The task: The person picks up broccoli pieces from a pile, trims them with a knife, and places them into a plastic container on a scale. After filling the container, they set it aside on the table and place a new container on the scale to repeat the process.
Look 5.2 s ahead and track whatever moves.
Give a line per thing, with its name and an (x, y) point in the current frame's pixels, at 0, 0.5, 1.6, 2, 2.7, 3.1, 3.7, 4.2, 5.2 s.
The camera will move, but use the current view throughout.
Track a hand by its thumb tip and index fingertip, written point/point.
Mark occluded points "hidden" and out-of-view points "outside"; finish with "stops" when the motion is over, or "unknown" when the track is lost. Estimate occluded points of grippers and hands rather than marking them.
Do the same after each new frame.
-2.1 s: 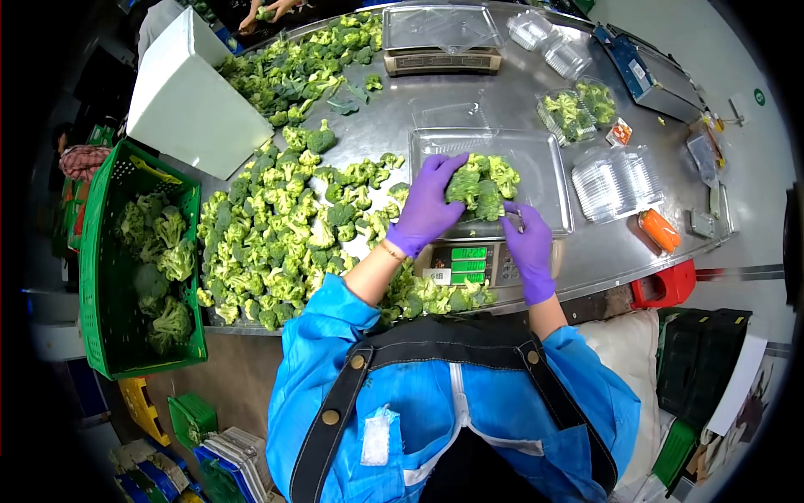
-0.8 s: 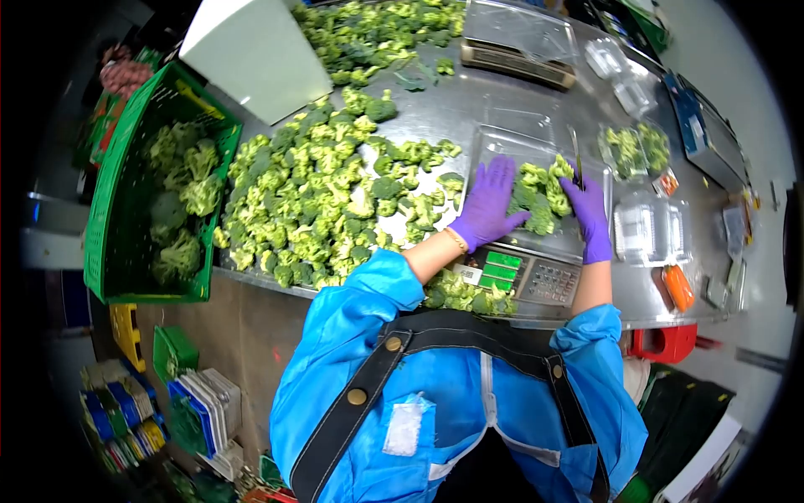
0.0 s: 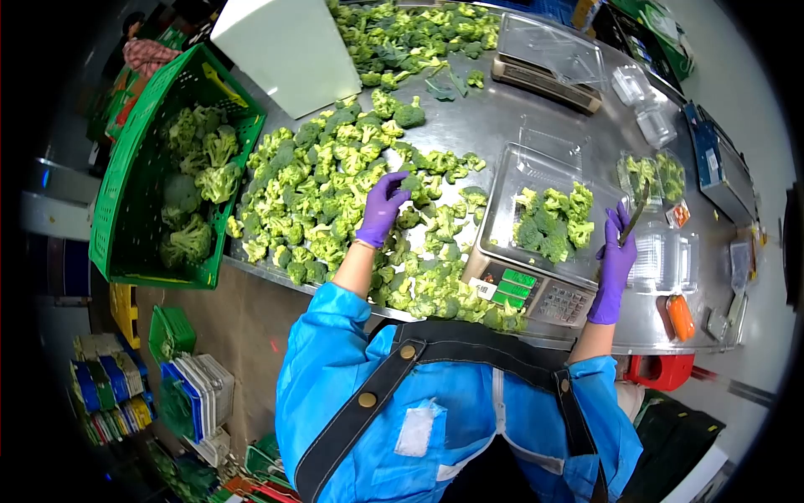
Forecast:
curved knife with wooden handle: (629, 224) (624, 249) (517, 261) (473, 265) (615, 288) (613, 281) (607, 201) (625, 202) (604, 258)
broccoli floret: (410, 185) (547, 203) (546, 222) (546, 222) (546, 222) hidden hidden hidden hidden
broccoli floret with long stalk: hidden hidden (431, 227) (446, 281) (533, 241) (546, 231) (546, 231) (546, 231) hidden
left hand: (408, 193)/(406, 174) (544, 212)/(554, 188) (411, 222)/(428, 207) (437, 280)/(450, 255) (534, 257)/(538, 227) (538, 247)/(545, 205) (528, 250)/(518, 189) (533, 239)/(527, 193) (558, 243)/(586, 219)
right hand: (609, 222)/(620, 207) (609, 238)/(619, 223) (552, 267)/(557, 246) (480, 278)/(474, 262) (598, 275)/(600, 261) (597, 271)/(597, 259) (606, 187)/(597, 185) (626, 187)/(609, 176) (596, 246)/(592, 235)

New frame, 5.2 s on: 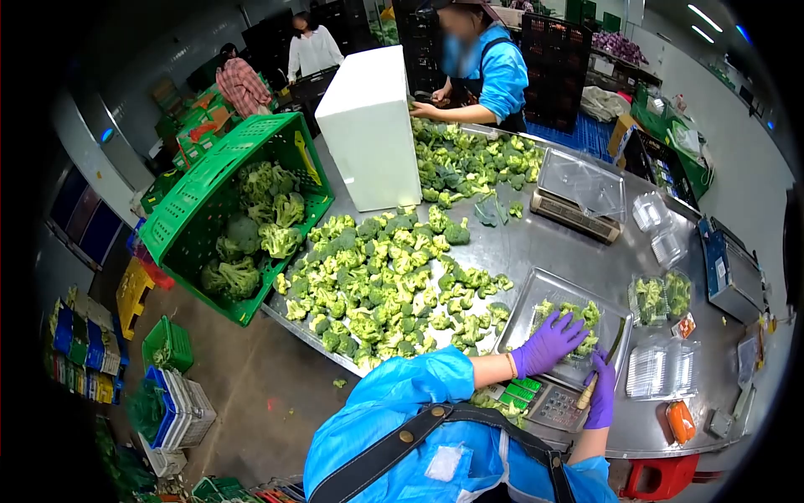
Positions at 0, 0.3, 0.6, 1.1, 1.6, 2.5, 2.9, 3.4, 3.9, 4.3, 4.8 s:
curved knife with wooden handle: (603, 365) (603, 368) (603, 367) (597, 363) (598, 360) (596, 359) (597, 362) (600, 365) (622, 343) (627, 322) hidden
clear plastic clamshell container: (565, 331) (566, 328) (566, 329) (562, 328) (557, 327) (556, 329) (554, 325) (555, 323) (580, 293) (608, 261) (608, 261)
left hand: (563, 349)/(588, 328) (561, 350)/(587, 331) (553, 357)/(583, 336) (552, 358)/(583, 339) (547, 337)/(544, 305) (523, 341)/(519, 340) (525, 340)/(522, 344) (527, 335)/(524, 338) (549, 303)/(555, 304) (525, 326)/(533, 324) (508, 342)/(516, 340)
right hand: (596, 354)/(595, 346) (595, 362)/(597, 355) (593, 361)/(590, 360) (586, 362)/(587, 359) (585, 361)/(588, 354) (585, 360)/(589, 355) (587, 357)/(587, 353) (592, 355)/(588, 353) (612, 334)/(613, 332) (628, 307)/(623, 302) (646, 368)/(653, 368)

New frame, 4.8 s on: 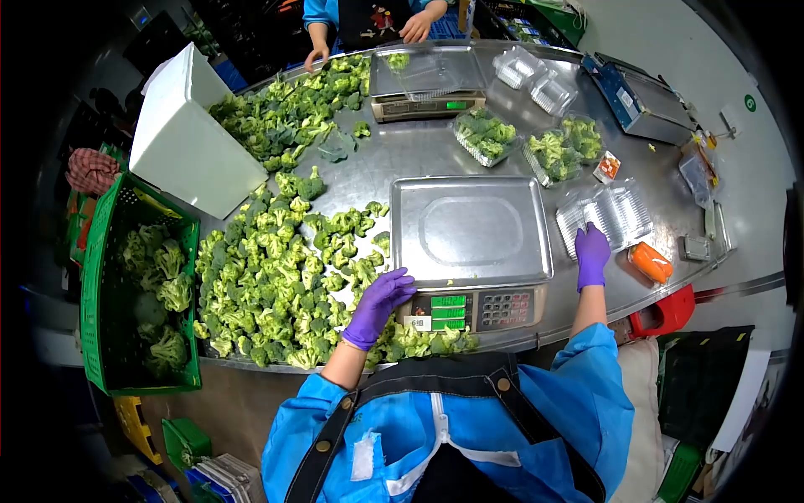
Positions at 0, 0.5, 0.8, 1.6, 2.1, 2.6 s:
clear plastic clamshell container: (604, 218) (616, 203) (479, 210) (447, 235) stops
large broccoli floret: hidden hidden hidden (310, 312) (356, 311) (355, 322)
left hand: (391, 281)/(404, 270) (365, 291)/(377, 277) (363, 300)/(372, 288) (285, 316)/(313, 289) (338, 318)/(360, 294) (332, 326)/(361, 299)
right hand: (580, 229)/(589, 226) (624, 225)/(625, 221) (512, 256)/(499, 238) (383, 318)/(373, 289) (368, 328)/(362, 290) (376, 334)/(365, 304)

